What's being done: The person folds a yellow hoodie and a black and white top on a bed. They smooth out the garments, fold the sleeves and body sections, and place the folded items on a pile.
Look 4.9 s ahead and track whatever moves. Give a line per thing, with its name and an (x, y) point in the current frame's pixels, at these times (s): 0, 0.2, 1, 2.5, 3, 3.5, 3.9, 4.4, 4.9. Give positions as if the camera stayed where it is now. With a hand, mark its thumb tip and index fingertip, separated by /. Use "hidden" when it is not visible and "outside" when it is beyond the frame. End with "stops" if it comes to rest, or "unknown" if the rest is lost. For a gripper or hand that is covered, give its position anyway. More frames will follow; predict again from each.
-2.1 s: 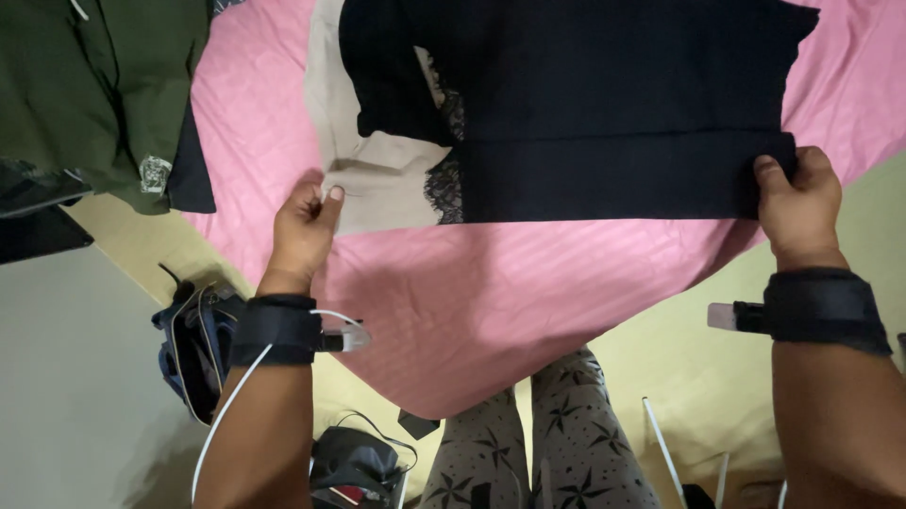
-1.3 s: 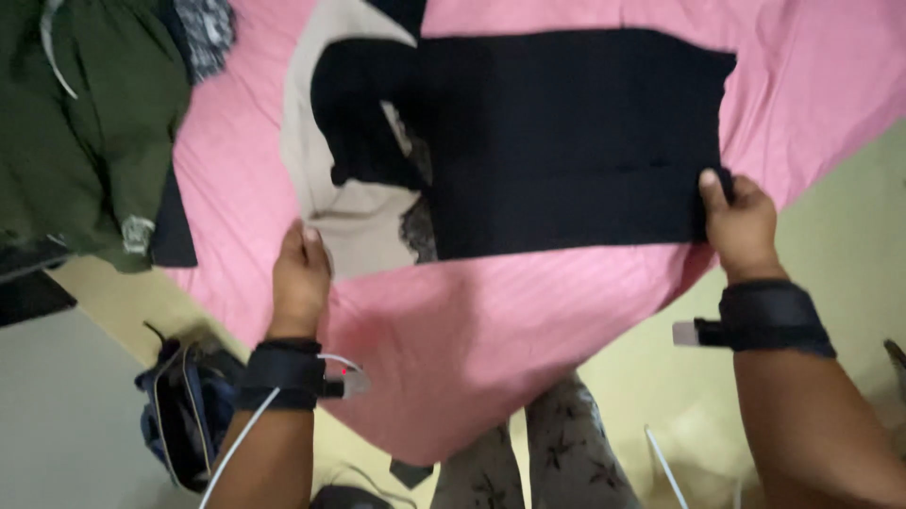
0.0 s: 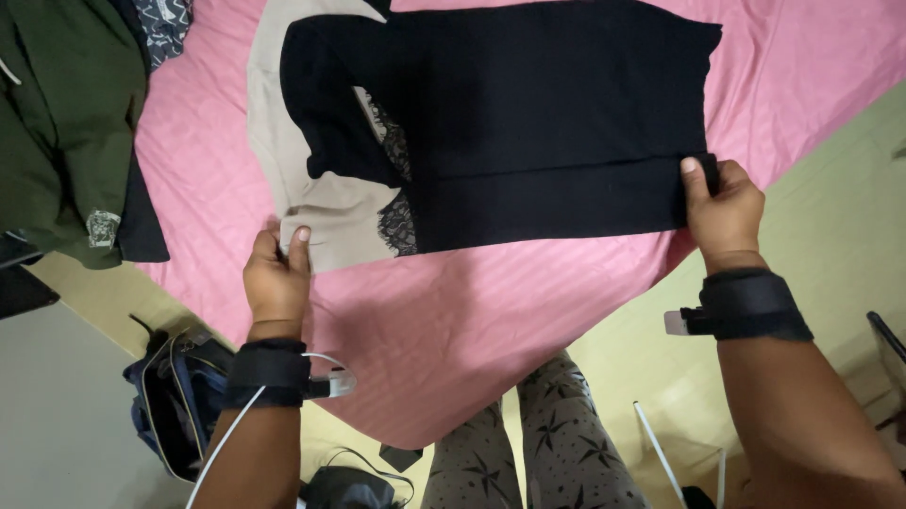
black and cream lace-trimmed top: (481, 124) (484, 122) (493, 123) (458, 139) stops
left hand: (305, 230)/(284, 227) (306, 220)/(284, 226) (500, 198)/(490, 191) (596, 275)/(615, 231) (523, 240)/(509, 207) (551, 247)/(541, 198) (546, 250)/(537, 199) (533, 243)/(548, 203) (534, 248)/(547, 204)
right hand: (691, 160)/(696, 182) (690, 162)/(701, 170) (694, 189)/(701, 187) (640, 210)/(640, 196) (651, 228)/(664, 205) (594, 215)/(600, 212) (627, 291)/(619, 296) (565, 225)/(580, 206) (589, 220)/(591, 219)

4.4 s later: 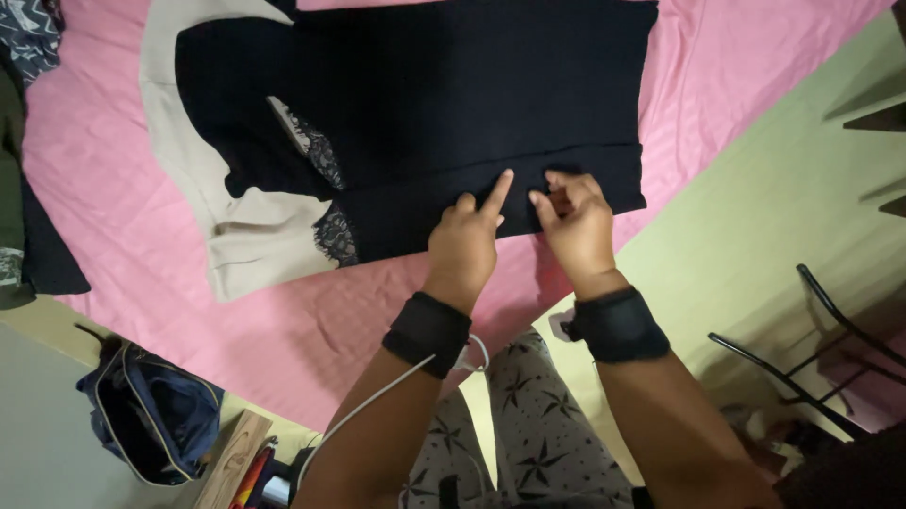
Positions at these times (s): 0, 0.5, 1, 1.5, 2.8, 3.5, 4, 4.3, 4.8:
black and cream lace-trimmed top: (403, 127) (403, 127) (403, 127) (403, 127) (410, 116) (402, 122) (400, 118) (411, 113) (414, 105)
left hand: (499, 218)/(513, 175) (500, 223)/(512, 175) (505, 224)/(511, 176) (335, 242)/(314, 219) (331, 218)/(339, 200) (318, 210)/(329, 204) (289, 207)/(316, 186) (317, 222)/(321, 216) (305, 220)/(311, 207)
right hand: (532, 197)/(547, 177) (556, 190)/(558, 189) (580, 262)/(569, 269) (553, 309)/(565, 262) (691, 152)/(694, 145) (739, 200)/(734, 171) (705, 164)/(726, 144) (708, 160)/(721, 153) (687, 119)/(704, 129)

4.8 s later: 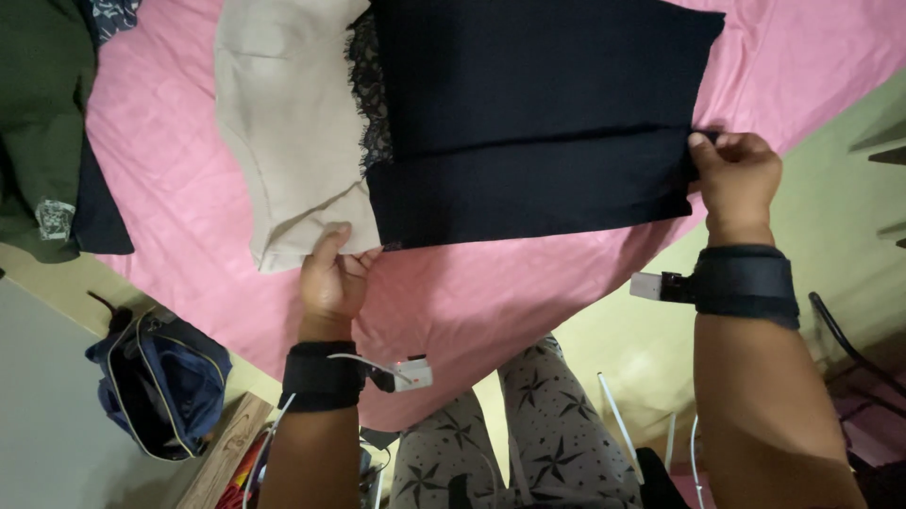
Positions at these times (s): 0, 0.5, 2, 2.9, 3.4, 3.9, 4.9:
black and cream lace-trimmed top: (460, 116) (457, 118) (492, 112) (509, 79) (514, 77) (512, 75) (500, 79)
left hand: (342, 227)/(347, 215) (351, 258)/(354, 241) (328, 243)/(323, 234) (466, 187)/(470, 171) (464, 180)/(462, 168) (443, 142)/(445, 133) (496, 206)/(478, 161)
right hand: (697, 136)/(713, 145) (777, 146)/(797, 155) (734, 146)/(736, 133) (735, 167)/(724, 153) (726, 161)/(716, 156) (724, 166)/(719, 147) (721, 161)/(724, 150)

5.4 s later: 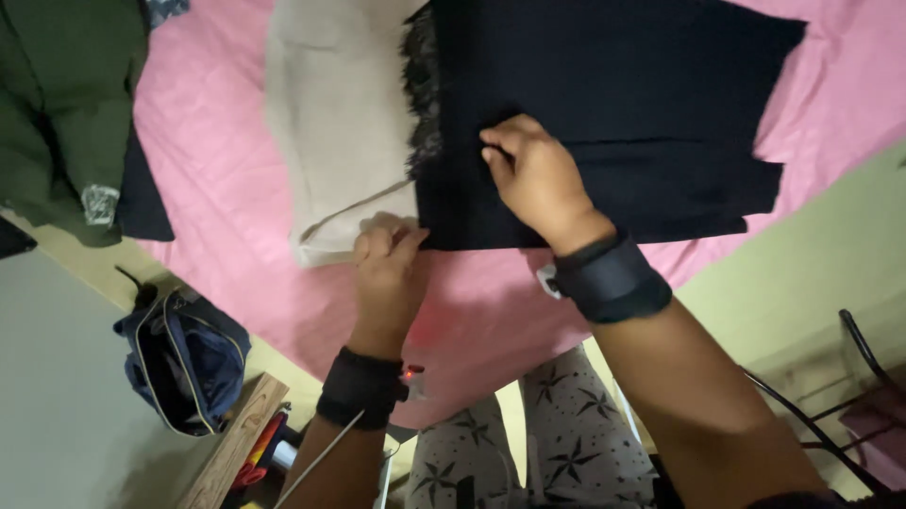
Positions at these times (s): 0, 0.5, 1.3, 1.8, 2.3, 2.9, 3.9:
left hand: (414, 252)/(421, 231) (414, 249)/(416, 236) (406, 243)/(400, 217) (399, 242)/(397, 230) (317, 248)/(288, 218) (287, 243)/(295, 236) (392, 249)/(384, 241)
right hand: (488, 152)/(485, 137) (487, 141)/(493, 132) (511, 151)/(512, 123) (660, 200)/(696, 188) (662, 194)/(702, 181) (667, 192)/(705, 177) (672, 196)/(691, 188)

